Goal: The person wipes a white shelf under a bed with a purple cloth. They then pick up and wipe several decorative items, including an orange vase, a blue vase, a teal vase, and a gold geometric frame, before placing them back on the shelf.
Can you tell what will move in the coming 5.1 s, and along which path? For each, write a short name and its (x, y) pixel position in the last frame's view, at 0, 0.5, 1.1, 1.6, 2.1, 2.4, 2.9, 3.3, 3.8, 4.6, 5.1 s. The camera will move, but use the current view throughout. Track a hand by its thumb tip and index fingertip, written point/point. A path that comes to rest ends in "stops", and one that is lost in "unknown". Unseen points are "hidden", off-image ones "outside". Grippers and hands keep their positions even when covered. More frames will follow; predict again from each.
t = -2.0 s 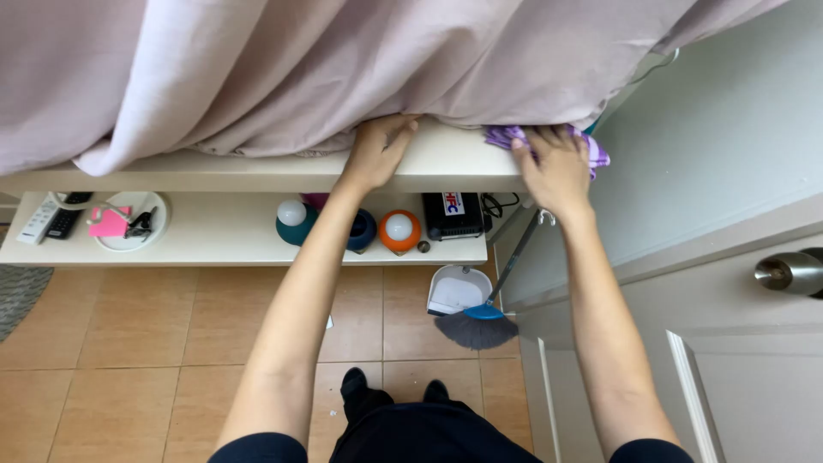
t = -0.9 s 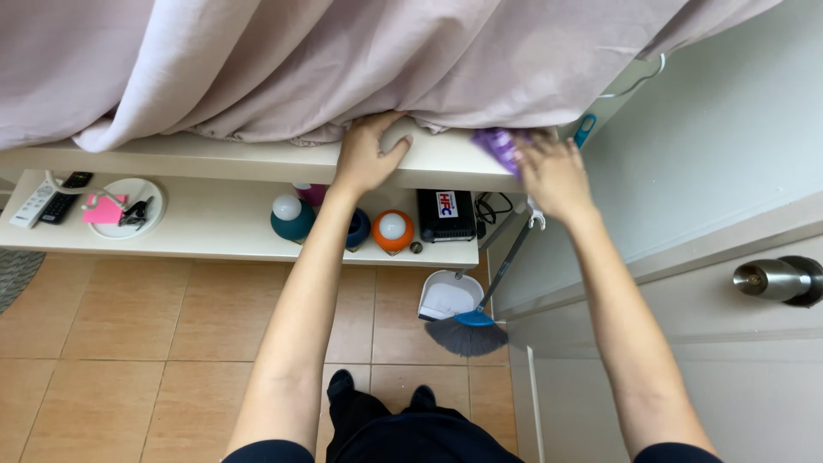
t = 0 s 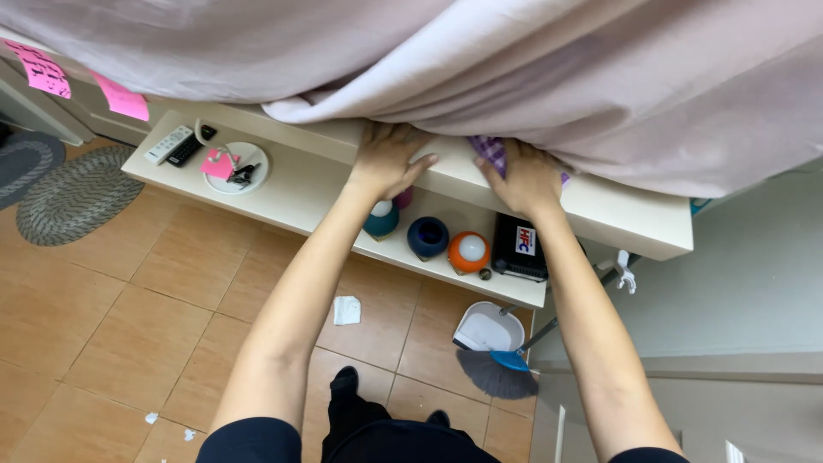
purple striped cloth: (504, 154) (541, 170) (390, 143) (345, 117) (218, 111) (254, 66) (177, 38) (378, 125) (150, 37) outside outside
left hand: (438, 159)/(440, 126) (327, 143)/(322, 99) (391, 119)/(400, 95) (361, 119)/(373, 89) (310, 163)/(325, 149) (193, 107)/(184, 45) (150, 44)/(163, 7) (155, 40)/(170, 9) (84, 4)/outside outside outside
right hand: (480, 158)/(507, 139) (481, 145)/(496, 146) (390, 161)/(391, 137) (377, 101)/(360, 81) (231, 162)/(211, 118) (289, 103)/(254, 76) (159, 62)/(168, 48) (346, 97)/(358, 101) (162, 56)/(149, 36) outside outside

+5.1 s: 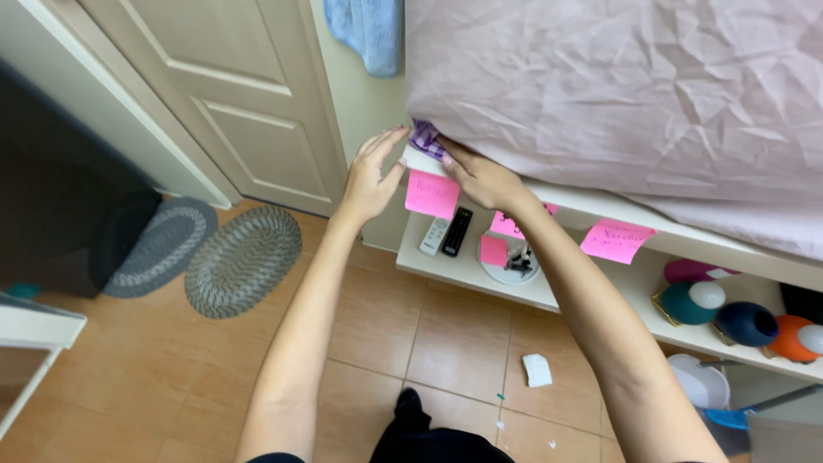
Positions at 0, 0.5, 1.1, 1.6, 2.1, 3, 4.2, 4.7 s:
purple striped cloth: (428, 138) (435, 126) (430, 94) (414, 89) (420, 94) (421, 95) (454, 112) (427, 99)
left hand: (401, 162)/(407, 130) (405, 155)/(404, 126) (385, 127)/(395, 100) (374, 137)/(385, 113) (380, 136)/(393, 121) (403, 113)/(423, 94) (394, 102)/(421, 84) (397, 86)/(421, 75)
right hand: (445, 162)/(440, 138) (463, 155)/(448, 135) (414, 129)/(438, 102) (399, 119)/(414, 100) (391, 123)/(429, 104) (389, 130)/(423, 116) (425, 115)/(458, 120) (392, 111)/(421, 102)

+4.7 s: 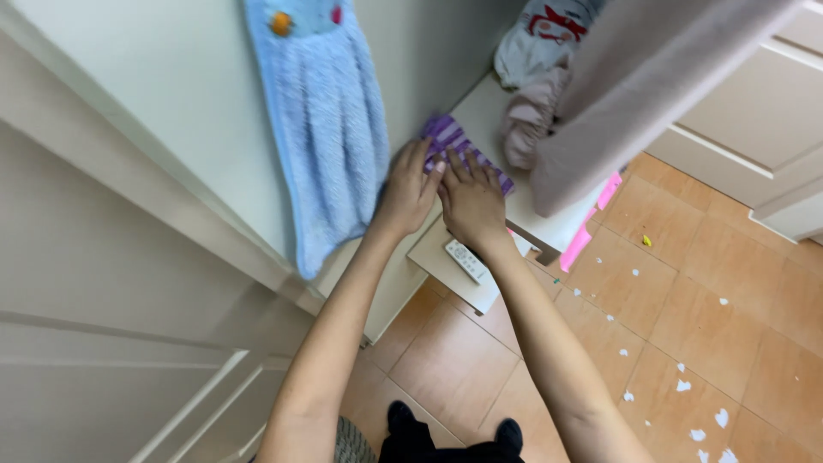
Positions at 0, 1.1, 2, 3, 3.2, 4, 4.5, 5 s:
purple striped cloth: (457, 147) (500, 196) (553, 308) (583, 240) (587, 239) (575, 289) (653, 190) (630, 156)
left hand: (442, 166)/(427, 139) (492, 209)/(466, 190) (466, 257)/(441, 230) (555, 226)/(547, 228) (555, 232)/(547, 239) (572, 292)/(552, 293) (636, 196)/(614, 192) (599, 172)/(575, 161)
right hand: (442, 190)/(445, 157) (511, 231)/(497, 206) (554, 309)/(551, 297) (574, 207)/(564, 202) (579, 204)/(574, 201) (580, 284)/(572, 280) (659, 189)/(652, 180) (641, 161)/(631, 154)

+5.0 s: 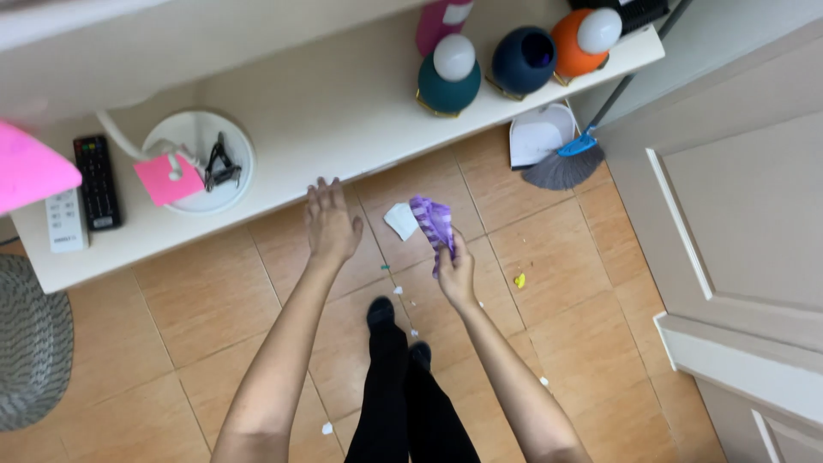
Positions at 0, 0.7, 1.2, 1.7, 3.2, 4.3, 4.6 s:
purple striped cloth: (433, 228) (391, 157) (533, 200) (575, 162) (595, 95) (701, 171) (683, 202)
white light bulb: (598, 31) (598, 31) (598, 31) (598, 31) (618, 45) (689, 172) (708, 207)
left hand: (357, 221)/(332, 182) (352, 192)/(331, 162) (535, 173)/(534, 142) (530, 162)/(522, 136) (540, 159)/(536, 146) (651, 218)/(636, 197) (688, 229)/(681, 199)
right hand: (441, 245)/(440, 225) (407, 170)/(380, 151) (556, 213)/(540, 199) (580, 148)/(585, 159) (593, 65)/(629, 25) (714, 208)/(694, 195) (696, 180)/(672, 186)

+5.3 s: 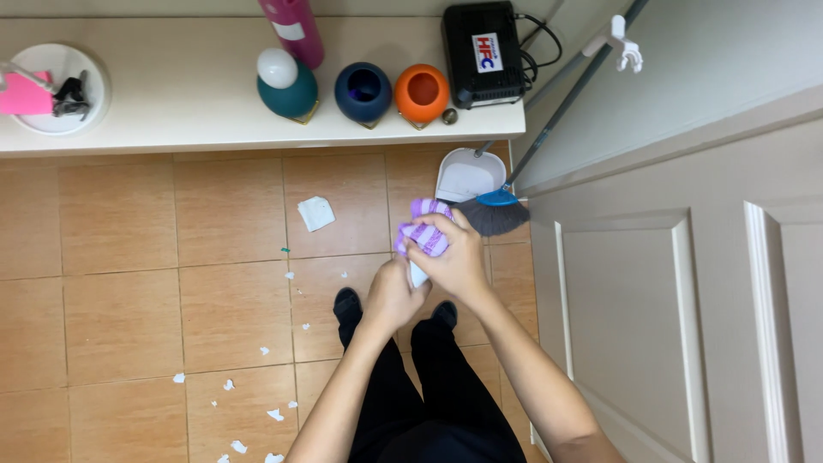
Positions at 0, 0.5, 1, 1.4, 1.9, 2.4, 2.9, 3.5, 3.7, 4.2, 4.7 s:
purple striped cloth: (426, 230) (346, 222) (314, 210) (402, 148) (425, 125) (514, 184) (514, 220) (507, 220) (505, 216) (490, 218) (381, 210)
white light bulb: (418, 271) (351, 247) (294, 219) (320, 220) (368, 191) (421, 102) (441, 93) (447, 91) (449, 89) (434, 91) (434, 91)
round orange vase: (422, 94) (422, 94) (422, 94) (422, 94) (421, 82) (522, 140) (518, 177) (506, 175) (504, 172) (483, 168) (377, 205)
left hand: (422, 280)/(417, 262) (357, 266)/(356, 237) (306, 232)/(291, 209) (334, 229)/(317, 212) (383, 195)/(356, 180) (434, 115)/(402, 101) (445, 108)/(428, 94) (447, 113)/(428, 84) (445, 116)/(432, 84) (457, 164)/(471, 155) (374, 215)/(384, 196)
right hand: (410, 243)/(416, 221) (334, 257)/(339, 212) (289, 229)/(312, 192) (389, 131)/(426, 98) (426, 126)/(431, 99) (510, 177)/(526, 165) (510, 209)/(522, 198) (503, 211)/(514, 198) (501, 207)/(513, 193) (486, 207)/(495, 190) (383, 224)/(401, 178)

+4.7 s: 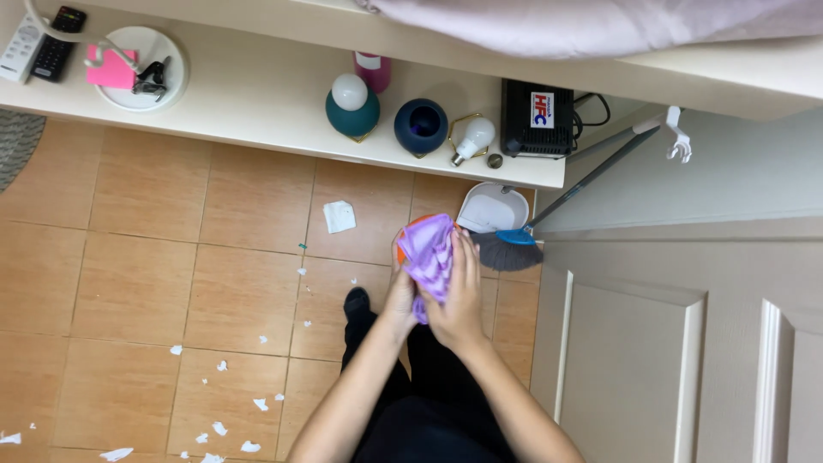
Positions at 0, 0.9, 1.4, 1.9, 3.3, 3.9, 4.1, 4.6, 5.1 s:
purple striped cloth: (430, 257) (381, 287) (426, 319) (526, 326) (535, 380) outside outside outside outside
round orange vase: (414, 240) (330, 268) (324, 348) (455, 366) outside outside outside outside outside
left hand: (412, 252)/(421, 231) (351, 248)/(358, 229) (374, 357)/(364, 258) (398, 308)/(457, 284) outside/(413, 406) outside outside outside outside
right hand: (428, 270)/(455, 232) (386, 259)/(385, 251) (432, 273)/(409, 282) (574, 324)/(530, 312) (550, 360)/(533, 368) outside outside outside outside

